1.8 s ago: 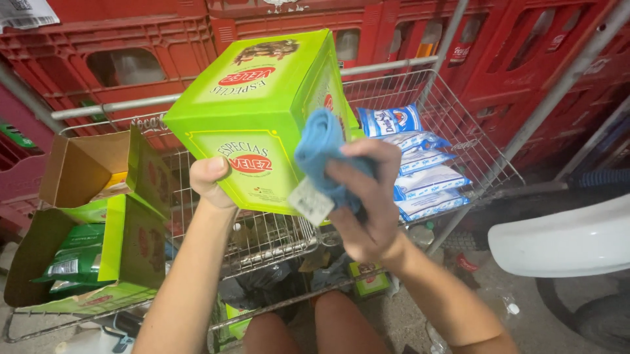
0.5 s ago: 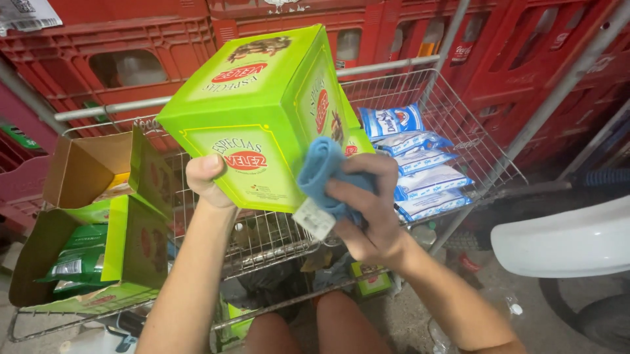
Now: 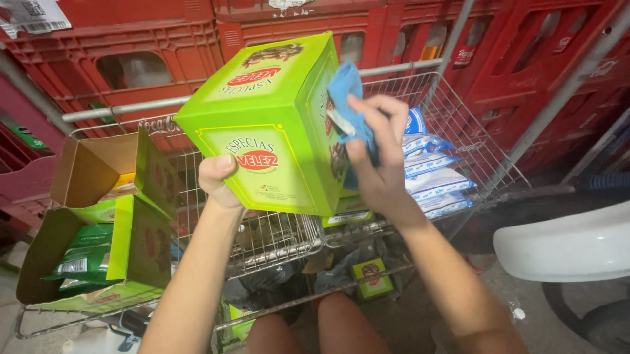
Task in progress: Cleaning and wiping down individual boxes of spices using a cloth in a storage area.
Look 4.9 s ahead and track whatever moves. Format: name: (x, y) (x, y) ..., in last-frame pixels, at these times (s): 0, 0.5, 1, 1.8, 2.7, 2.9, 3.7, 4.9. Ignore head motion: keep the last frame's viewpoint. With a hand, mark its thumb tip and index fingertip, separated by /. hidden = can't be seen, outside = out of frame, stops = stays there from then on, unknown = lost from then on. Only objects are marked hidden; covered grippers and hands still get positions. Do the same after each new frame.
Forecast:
closed green Velez spice box: (271, 122) (261, 120) (269, 116) (267, 111) (291, 113) (284, 132) (304, 181) (216, 138)
blue cleaning cloth: (351, 120) (322, 133) (352, 174) (287, 212) (310, 224) (312, 230) (336, 292) (368, 264)
left hand: (238, 161)/(244, 103) (234, 162)/(236, 100) (242, 163)/(246, 104) (255, 158)/(242, 105) (322, 178)/(194, 98) (296, 204)/(190, 121) (248, 295)/(184, 190) (151, 96)/(161, 96)
right hand: (353, 140)/(349, 98) (327, 174)/(320, 137) (360, 193)/(374, 150) (317, 144)/(289, 135) (345, 165)/(299, 149) (345, 164)/(285, 147) (359, 231)/(321, 220) (379, 273)/(342, 234)

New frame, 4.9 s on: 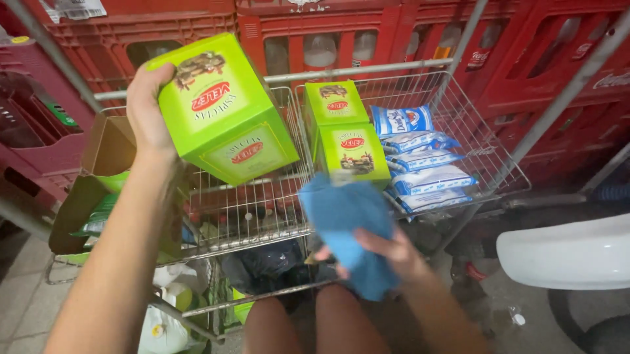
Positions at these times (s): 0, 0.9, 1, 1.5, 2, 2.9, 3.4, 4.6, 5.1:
closed green Velez spice box: (222, 110) (260, 114) (263, 114) (262, 113) (259, 118) (175, 150) stops
blue cleaning cloth: (350, 231) (487, 217) (487, 218) (483, 218) (495, 238) (432, 252) (397, 256) (403, 269) (377, 268)
open green Velez spice box: (89, 218) (89, 218) (89, 218) (89, 218) (89, 218) (89, 218) (89, 218) (100, 209) (104, 187)
green Provenzal spice packet: (98, 216) (98, 216) (98, 216) (98, 216) (98, 216) (98, 216) (98, 216) (84, 206) (91, 185)
left hand: (169, 69)/(177, 71) (241, 93)/(242, 94) (246, 94)/(247, 93) (245, 93)/(249, 92) (246, 86)/(226, 97) (80, 127)/(21, 123) (105, 223)/(38, 209) (110, 225)/outside (104, 235)/outside
right hand: (357, 236)/(331, 206) (492, 209)/(456, 202) (490, 209)/(458, 204) (490, 213)/(450, 208) (506, 236)/(464, 229) (447, 250)/(406, 244) (411, 252)/(370, 251) (416, 267)/(374, 265) (387, 271)/(347, 261)

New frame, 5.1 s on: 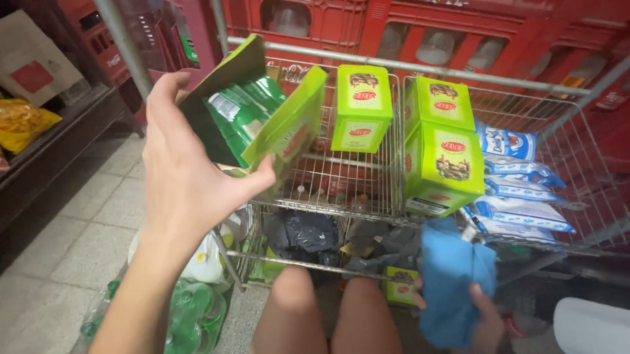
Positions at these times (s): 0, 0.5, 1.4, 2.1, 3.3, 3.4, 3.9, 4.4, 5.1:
blue cleaning cloth: (456, 280) (421, 237) (469, 235) (526, 95) hidden hidden (509, 148) stops
open green Velez spice box: (258, 118) (363, 173) (385, 172) (374, 109) (367, 109) (366, 110) (370, 120) (379, 125) (373, 116)
green Provenzal spice packet: (246, 113) (357, 148) (401, 134) (388, 96) (395, 83) (395, 85) (410, 93) (444, 64) (411, 136)
left hand: (268, 157)/(190, 78) (342, 220)/(309, 93) (338, 186)/(362, 148) (316, 72)/(347, 82) (323, 66)/(369, 71) (322, 69)/(364, 78) (321, 75)/(350, 85) (329, 76)/(367, 73) (325, 70)/(365, 76)
right hand: (476, 286)/(426, 263) (426, 239)/(406, 202) (450, 229)/(453, 191) (483, 114)/(520, 67) (448, 104)/(444, 108) (445, 94)/(441, 104) (471, 14)/(462, 22) (493, 23)/(489, 22) (424, 110)/(475, 90)

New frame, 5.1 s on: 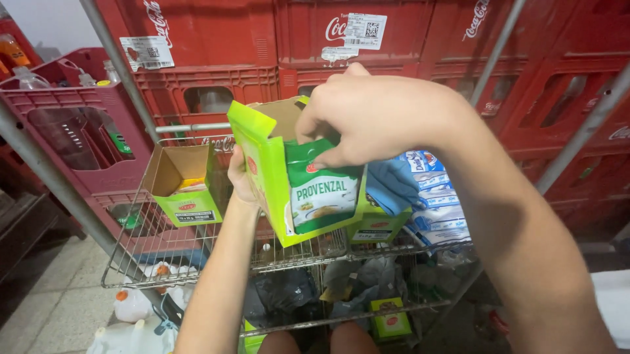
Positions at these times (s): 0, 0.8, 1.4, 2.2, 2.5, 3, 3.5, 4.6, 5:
blue cleaning cloth: (392, 184) (392, 184) (392, 184) (381, 177) (373, 175) (398, 116) (285, 118) (324, 138) (350, 101)
open green Velez spice box: (297, 172) (304, 154) (286, 144) (282, 134) (286, 109) (291, 102) (296, 97) (293, 98) (304, 103)
green Provenzal spice packet: (323, 187) (325, 175) (299, 156) (303, 146) (335, 113) hidden hidden hidden hidden
left hand: (238, 148)/(273, 146) (255, 126)/(281, 114) (230, 124)/(249, 127) (216, 121)/(238, 127) (250, 112)/(269, 92) (276, 110)/(252, 85) (291, 118)/(244, 87) (283, 132)/(241, 89) (297, 138)/(252, 89)
right hand: (312, 172)/(340, 151) (330, 182)/(322, 147) (315, 173)/(302, 72) (354, 173)/(362, 133) (363, 182)/(364, 159) (396, 135)/(411, 92) (299, 145)/(284, 108) (336, 149)/(310, 143) (377, 109)/(346, 99)

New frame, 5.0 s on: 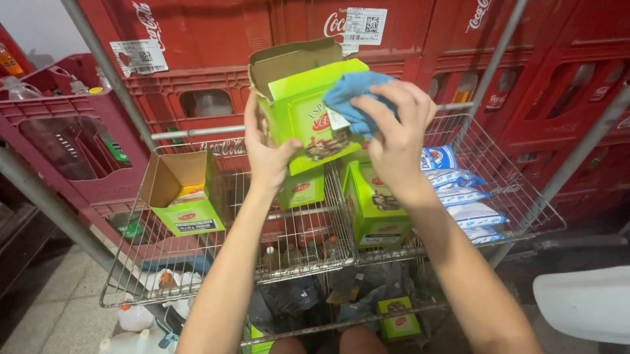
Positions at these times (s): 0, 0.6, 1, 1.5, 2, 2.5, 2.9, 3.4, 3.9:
blue cleaning cloth: (357, 100) (324, 137) (356, 108) (313, 127) (353, 108) (333, 141) (347, 138) (379, 148) (382, 142)
open green Velez spice box: (307, 104) (296, 97) (297, 98) (294, 96) (302, 99) (290, 93) (309, 96) (347, 112) (331, 120)
green Provenzal spice packet: hidden hidden hidden hidden hidden hidden (299, 88) (337, 79) (322, 97)
left hand: (302, 142)/(251, 91) (296, 141)/(237, 88) (296, 143)/(240, 88) (295, 144)/(235, 89) (300, 146)/(242, 90) (305, 140)/(226, 89) (329, 156)/(247, 90) (328, 139)/(296, 92) (325, 171)/(292, 94)
right hand: (386, 108)/(353, 99) (341, 146)/(310, 142) (384, 119)/(353, 108) (326, 135)/(295, 131) (369, 141)/(346, 100) (324, 163)/(342, 115) (323, 150)/(377, 114) (356, 143)/(376, 110) (355, 153)/(375, 109)

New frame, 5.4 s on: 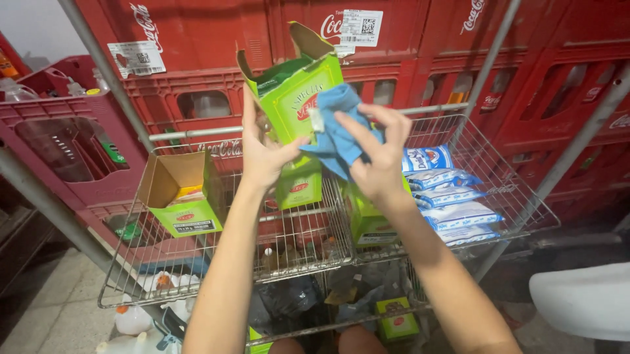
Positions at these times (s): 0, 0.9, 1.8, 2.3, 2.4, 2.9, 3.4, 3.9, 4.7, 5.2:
blue cleaning cloth: (342, 130) (347, 119) (336, 137) (308, 121) (303, 134) (348, 115) (340, 129) (355, 124) (400, 129) (400, 112)
open green Velez spice box: (295, 93) (303, 100) (303, 95) (302, 92) (303, 91) (303, 97) (299, 92) (314, 96) (340, 102) (314, 82)
green Provenzal spice packet: (285, 74) (297, 80) (293, 78) (294, 77) (293, 79) (293, 80) (289, 75) (307, 72) hidden hidden
left hand: (310, 140)/(245, 79) (313, 152)/(255, 88) (313, 148)/(249, 84) (322, 154)/(252, 79) (313, 151)/(250, 87) (313, 148)/(251, 84) (313, 144)/(246, 81) (308, 149)/(260, 83) (318, 166)/(304, 105) (310, 144)/(284, 93)
right hand: (348, 136)/(339, 117) (350, 124)/(345, 108) (334, 148)/(331, 133) (307, 135)/(301, 118) (301, 151)/(296, 133) (351, 120)/(339, 106) (336, 139)/(334, 124) (304, 176)/(383, 102) (372, 161)/(376, 100) (388, 125)/(424, 86)

